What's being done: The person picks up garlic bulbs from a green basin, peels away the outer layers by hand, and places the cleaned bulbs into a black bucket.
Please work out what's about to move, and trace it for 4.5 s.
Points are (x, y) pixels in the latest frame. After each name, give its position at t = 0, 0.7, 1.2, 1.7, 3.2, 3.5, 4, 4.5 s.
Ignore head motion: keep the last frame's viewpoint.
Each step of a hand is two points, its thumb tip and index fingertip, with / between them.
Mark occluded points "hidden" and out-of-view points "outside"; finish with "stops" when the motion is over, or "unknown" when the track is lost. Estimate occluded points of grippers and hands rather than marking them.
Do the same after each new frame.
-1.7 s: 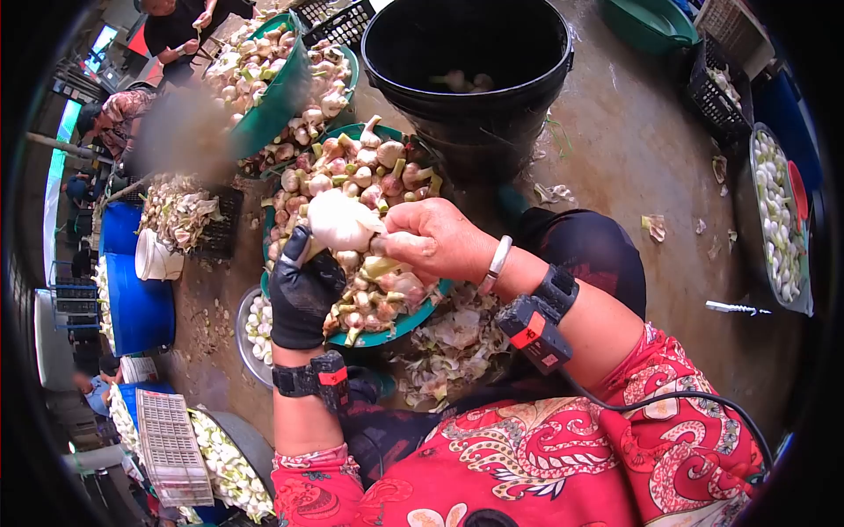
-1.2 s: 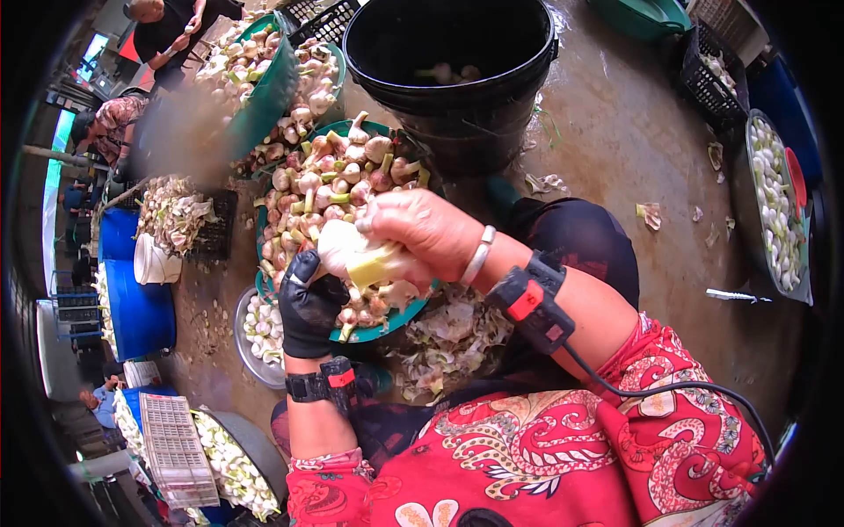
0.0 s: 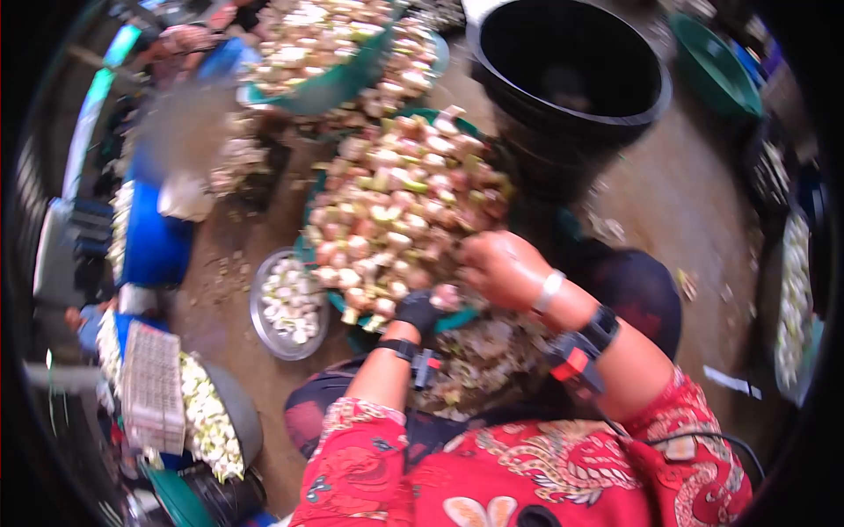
garlic bulb: (446, 298) (405, 252) (407, 247) (407, 242) (434, 239) (426, 249) (364, 255) (409, 242)
left hand: (449, 301)/(439, 298) (369, 254)/(387, 235) (372, 249)/(388, 231) (373, 264)/(389, 243) (355, 260)/(354, 230) (399, 272)/(394, 241) (353, 274)/(362, 256) (377, 260)/(397, 250)
right hand: (470, 271)/(476, 267) (401, 290)/(394, 221) (402, 286)/(398, 217) (409, 263)/(407, 220) (433, 251)/(410, 248) (417, 270)/(413, 225) (445, 334)/(424, 320) (423, 266)/(441, 250)

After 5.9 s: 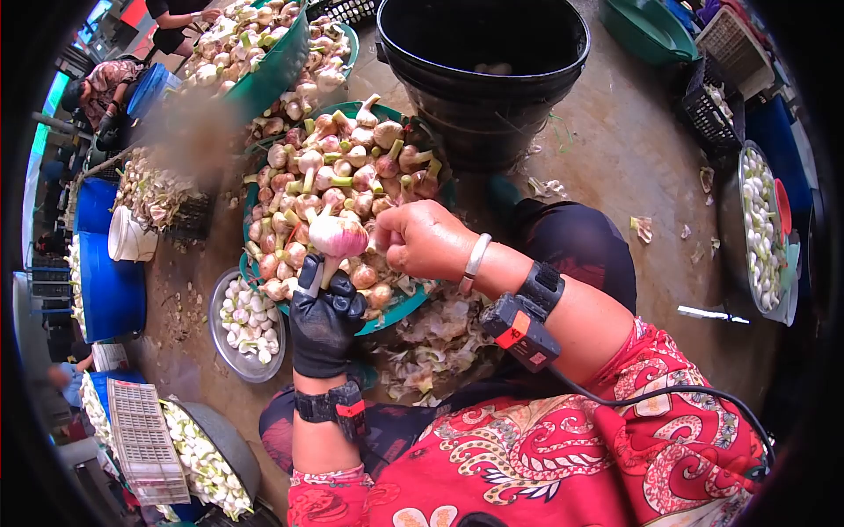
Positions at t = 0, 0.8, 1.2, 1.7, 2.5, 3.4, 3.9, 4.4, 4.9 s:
garlic bulb: (338, 237) (363, 237) (358, 243) (360, 248) (361, 248) (358, 258) (330, 252) (350, 240) (351, 236)
left hand: (309, 265)/(331, 256) (324, 264)/(336, 242) (328, 260)/(333, 239) (333, 264)/(338, 246) (326, 276)/(328, 258) (316, 271)/(312, 248) (302, 265)/(312, 246) (334, 271)/(326, 248) (322, 271)/(315, 245)
right hand: (387, 246)/(393, 245) (363, 260)/(351, 220) (355, 262)/(350, 223) (357, 244)/(351, 232) (368, 214)/(338, 250) (364, 282)/(338, 250) (360, 210)/(350, 196) (363, 233)/(382, 236) (378, 221)/(379, 221)

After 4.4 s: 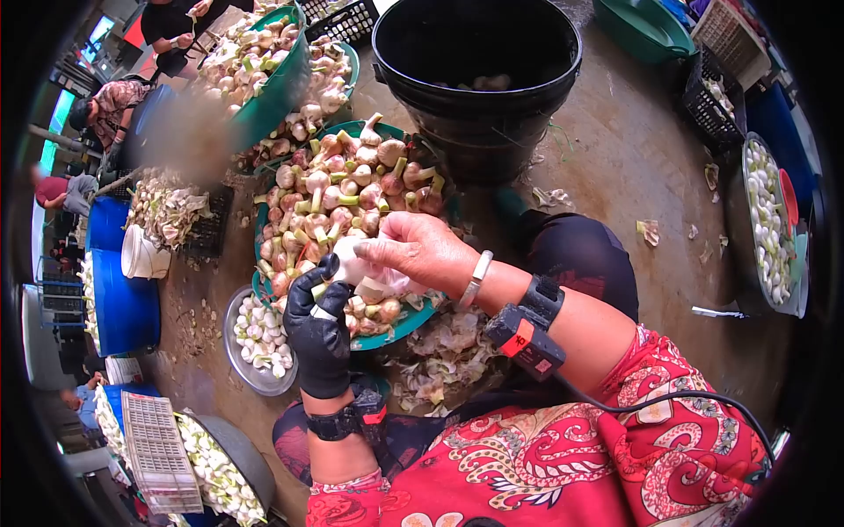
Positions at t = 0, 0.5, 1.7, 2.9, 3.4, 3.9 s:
garlic bulb: hidden hidden hidden (378, 252) (357, 286) (357, 286)
left hand: (339, 289)/(331, 268) (328, 289)/(321, 265) (373, 289)/(366, 276) (368, 281)/(373, 265) (343, 311)/(345, 296) (327, 297)/(329, 267)
right hand: (365, 253)/(384, 255) (378, 242)/(379, 241) (456, 358)/(455, 356) (381, 278)/(372, 222) (379, 304)/(339, 269) (372, 306)/(342, 265)

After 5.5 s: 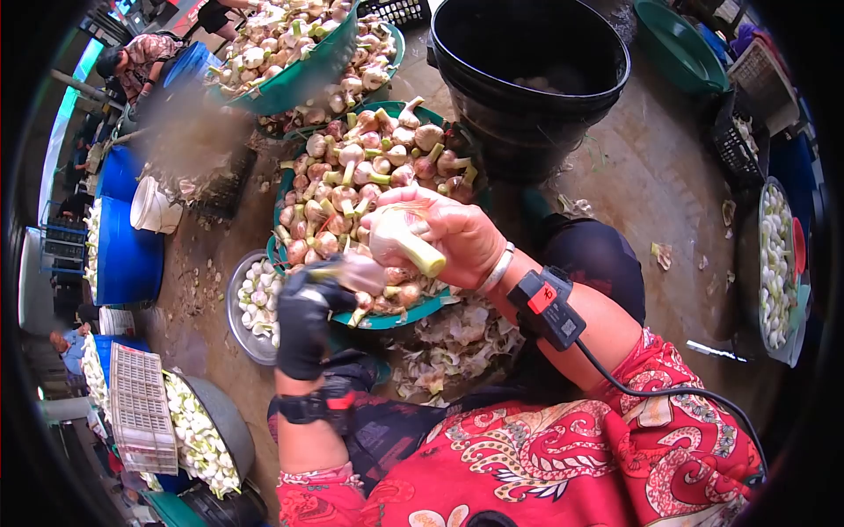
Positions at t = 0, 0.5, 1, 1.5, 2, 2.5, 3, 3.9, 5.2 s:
garlic bulb: (394, 237) (350, 251) (328, 251) (346, 248) (340, 246) (369, 244) (378, 234) (385, 258) (385, 244)
left hand: (342, 284)/(341, 259) (355, 279)/(347, 231) (348, 276)/(315, 235) (347, 286)/(333, 240) (342, 277)/(346, 238) (365, 277)/(370, 235) (318, 261)/(346, 237) (357, 270)/(359, 254) (358, 276)/(340, 239)
right hand: (431, 227)/(380, 203) (374, 261)/(348, 234) (356, 254)/(337, 239) (387, 214)/(387, 214) (385, 245)/(380, 234) (409, 208)/(412, 209) (375, 274)/(360, 217) (381, 236)/(385, 263) (380, 256)/(368, 237)

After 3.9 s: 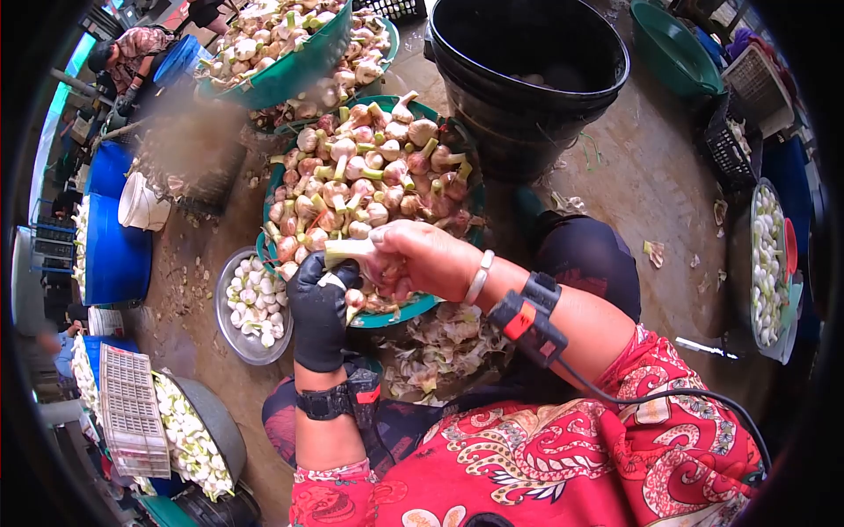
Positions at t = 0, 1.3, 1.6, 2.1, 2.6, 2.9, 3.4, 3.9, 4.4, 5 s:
garlic bulb: (382, 256) (382, 241) (380, 268) (360, 243) (354, 240) (360, 231) (371, 233) (382, 239) (367, 229) (381, 238)
left hand: (352, 268)/(354, 251) (355, 275)/(336, 236) (352, 265)/(349, 248) (338, 261)/(331, 239) (328, 264)/(322, 240) (339, 265)/(332, 240) (353, 263)/(346, 237) (365, 261)/(357, 240) (344, 255)/(339, 228) (356, 246)/(360, 219)
right hand: (379, 233)/(383, 262) (378, 254)/(365, 234) (385, 215)/(375, 202) (384, 261)/(381, 242) (410, 232)/(423, 235) (382, 237)/(387, 233) (405, 223)/(399, 221) (406, 221)/(408, 225) (390, 254)/(379, 210) (393, 258)/(374, 208)

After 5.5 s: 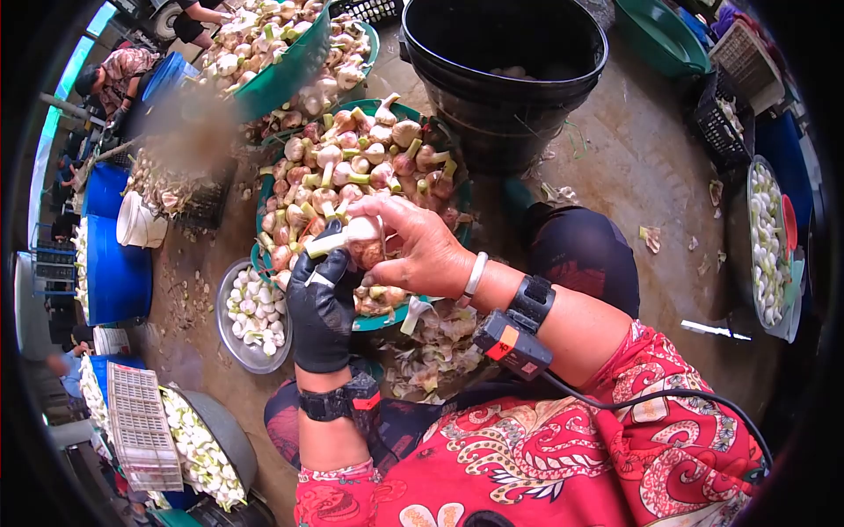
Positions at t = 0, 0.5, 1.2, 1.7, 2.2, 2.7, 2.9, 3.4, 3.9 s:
garlic bulb: (364, 241) (381, 312) (357, 271) (348, 250) (334, 243) hidden hidden hidden hidden
left hand: (342, 260)/(337, 231) (339, 278)/(347, 257) (316, 271)/(318, 250) (322, 269)/(312, 242) (293, 253)/(307, 230) (387, 295)/(393, 272) (392, 295)/(393, 279) (327, 256)/(328, 223) (338, 253)/(311, 210)
right hand: (374, 266)/(352, 211) (373, 277)/(363, 310) (368, 234)/(358, 237) (382, 289)/(402, 281) (416, 269)/(421, 275) (434, 249)/(442, 245) (425, 243)/(430, 238) (343, 258)/(329, 211) (328, 224)/(331, 218)

